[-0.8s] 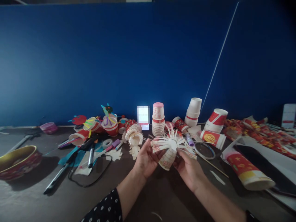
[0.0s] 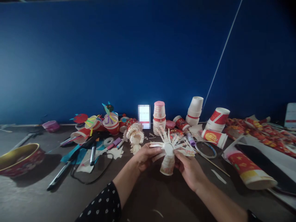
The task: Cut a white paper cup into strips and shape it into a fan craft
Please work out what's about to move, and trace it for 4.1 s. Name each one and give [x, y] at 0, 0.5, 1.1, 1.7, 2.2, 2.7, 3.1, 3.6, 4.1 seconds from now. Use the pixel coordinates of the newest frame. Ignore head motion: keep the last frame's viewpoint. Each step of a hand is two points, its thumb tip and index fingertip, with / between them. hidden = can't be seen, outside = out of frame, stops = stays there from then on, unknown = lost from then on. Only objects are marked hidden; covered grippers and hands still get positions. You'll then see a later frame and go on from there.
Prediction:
white paper cup cut into a fan of strips: [169, 152] [169, 153] [168, 156] [168, 155] [167, 154] [167, 155] [168, 158] [166, 159] [166, 162]
left hand: [163, 150]/[165, 147] [164, 151]/[162, 150] [164, 156]/[161, 156] [166, 158]/[165, 154] [167, 157]/[164, 153] [167, 159]/[167, 151] [165, 161]/[163, 156] [163, 157]/[158, 158] [164, 153]/[157, 158]
right hand: [174, 150]/[174, 151] [174, 150]/[172, 149] [172, 153]/[167, 150] [170, 154]/[167, 149] [169, 156]/[166, 148] [168, 156]/[167, 149] [167, 158]/[167, 154] [167, 158]/[165, 155] [166, 160]/[168, 161]

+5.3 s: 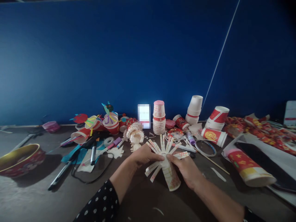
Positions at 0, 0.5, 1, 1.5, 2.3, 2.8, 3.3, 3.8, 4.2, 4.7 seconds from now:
white paper cup cut into a fan of strips: [166, 160] [164, 156] [164, 154] [164, 155] [165, 155] stops
right hand: [167, 154]/[168, 159] [166, 157]/[168, 162] [166, 157]/[167, 161] [166, 159]/[169, 162] [166, 162]/[169, 163] [166, 161]/[169, 163] [164, 160]/[168, 164] [165, 156]/[170, 162] [167, 157]/[166, 160] [167, 159]/[168, 161]

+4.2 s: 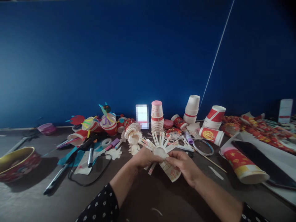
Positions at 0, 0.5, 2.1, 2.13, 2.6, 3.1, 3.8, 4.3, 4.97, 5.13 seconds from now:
left hand: [163, 161]/[165, 153] [163, 163]/[165, 153] [165, 161]/[164, 160] [165, 162]/[164, 160] [167, 160]/[168, 157] [166, 161]/[166, 159] unknown

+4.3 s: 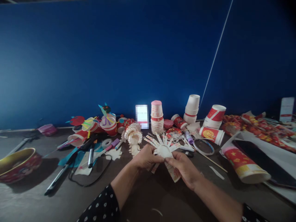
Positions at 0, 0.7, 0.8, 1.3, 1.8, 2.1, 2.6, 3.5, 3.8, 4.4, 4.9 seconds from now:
white paper cup cut into a fan of strips: [165, 155] [165, 153] [165, 154] [163, 155] [164, 156] [165, 158] [163, 159] [163, 160] [163, 161] [163, 160] [162, 159]
left hand: [165, 161]/[166, 157] [163, 160]/[163, 160] [165, 160]/[165, 157] [166, 159]/[164, 151] [162, 149]/[160, 149] [164, 152]/[162, 151] [164, 151]/[162, 144] [165, 152]/[163, 145] [166, 154]/[165, 145] [165, 153]/[164, 143] [164, 152]/[163, 144]
right hand: [165, 158]/[165, 160] [163, 160]/[166, 163] [165, 159]/[164, 159] [165, 158]/[165, 160] [164, 157]/[166, 160] [167, 153]/[165, 149] [167, 153]/[162, 148] [166, 154]/[162, 148] [165, 154]/[162, 149] [165, 155]/[161, 148] [165, 157]/[161, 156]

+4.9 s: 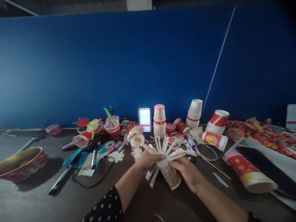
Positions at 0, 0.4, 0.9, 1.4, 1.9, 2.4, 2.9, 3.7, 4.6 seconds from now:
white paper cup cut into a fan of strips: [165, 163] [164, 163] [165, 163] [166, 159] [167, 160] [167, 160] [167, 161] [167, 166] [169, 172]
left hand: [167, 156]/[166, 148] [167, 156]/[165, 148] [169, 157]/[167, 148] [166, 162]/[167, 153] [168, 163]/[169, 155] [169, 167]/[170, 152] [166, 154]/[164, 155] [167, 157]/[165, 153] [172, 162]/[173, 154]
right hand: [167, 161]/[164, 160] [168, 162]/[163, 160] [167, 161]/[162, 156] [169, 159]/[169, 162] [167, 161]/[169, 164] [167, 159]/[166, 157] [168, 159]/[165, 152] [169, 156]/[167, 155] [167, 158]/[165, 153]

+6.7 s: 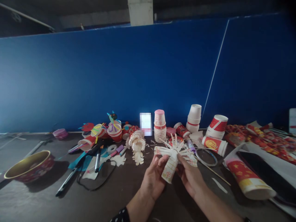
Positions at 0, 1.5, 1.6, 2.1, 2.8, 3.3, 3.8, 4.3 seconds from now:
white paper cup cut into a fan of strips: [173, 158] [167, 162] [167, 162] [167, 162] [168, 164] stops
left hand: [159, 157]/[162, 156] [164, 154]/[167, 161] [164, 155]/[166, 159] [163, 155]/[167, 162] [165, 155]/[165, 155] [167, 155]/[167, 155] stops
right hand: [177, 154]/[179, 152] [170, 158]/[169, 158] [170, 158]/[168, 159] [171, 157]/[170, 156] [172, 156]/[173, 151] [174, 155]/[174, 149] stops

